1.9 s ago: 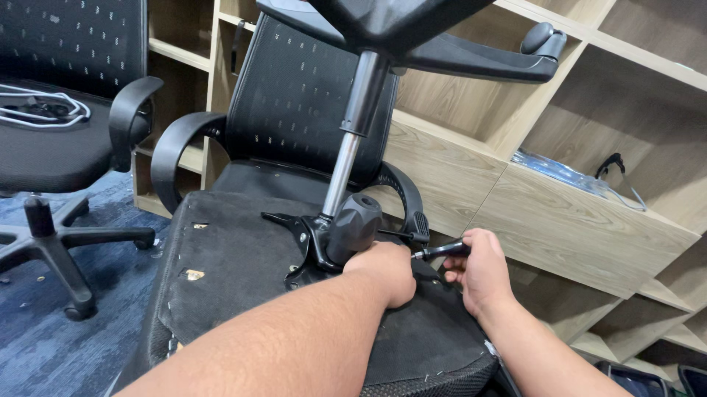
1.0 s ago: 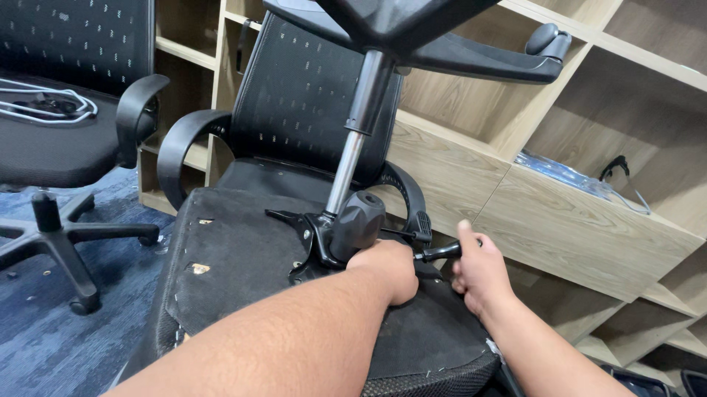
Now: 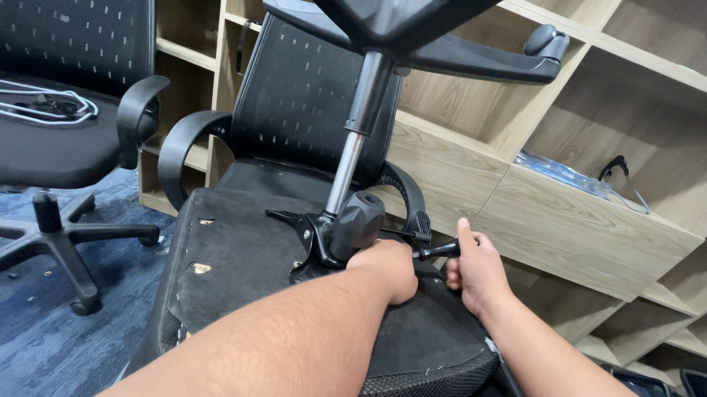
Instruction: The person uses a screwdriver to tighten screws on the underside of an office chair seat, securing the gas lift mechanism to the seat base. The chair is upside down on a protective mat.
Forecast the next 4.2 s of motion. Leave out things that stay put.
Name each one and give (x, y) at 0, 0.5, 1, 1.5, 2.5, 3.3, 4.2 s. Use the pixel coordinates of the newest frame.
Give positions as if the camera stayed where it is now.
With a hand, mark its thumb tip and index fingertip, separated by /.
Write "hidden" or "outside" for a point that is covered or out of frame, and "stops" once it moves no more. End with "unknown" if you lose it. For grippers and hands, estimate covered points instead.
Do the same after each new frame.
right hand: (463, 225)/(458, 241) (459, 233)/(458, 235) (467, 236)/(462, 239) (460, 236)/(457, 244) (468, 240)/(465, 236) (466, 235)/(458, 241) (457, 234)/(461, 240)

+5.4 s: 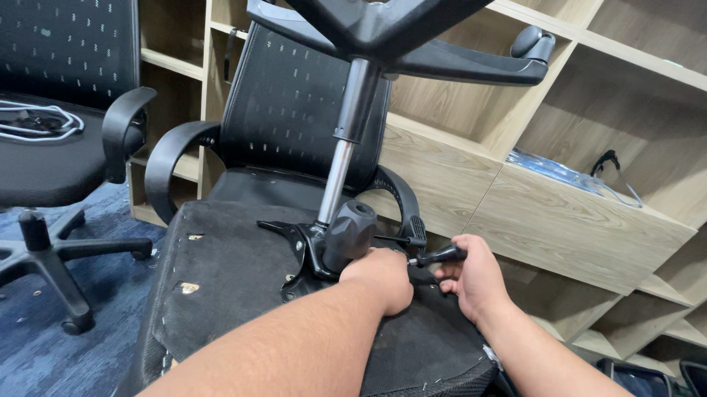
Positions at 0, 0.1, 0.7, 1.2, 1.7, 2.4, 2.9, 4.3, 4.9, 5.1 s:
right hand: (464, 243)/(457, 243) (455, 232)/(454, 246) (465, 243)/(460, 238) (455, 234)/(455, 243) (465, 244)/(460, 236) (465, 243)/(459, 237) (456, 232)/(452, 242) (455, 228)/(452, 239) (458, 237)/(457, 238) (448, 234)/(452, 239)

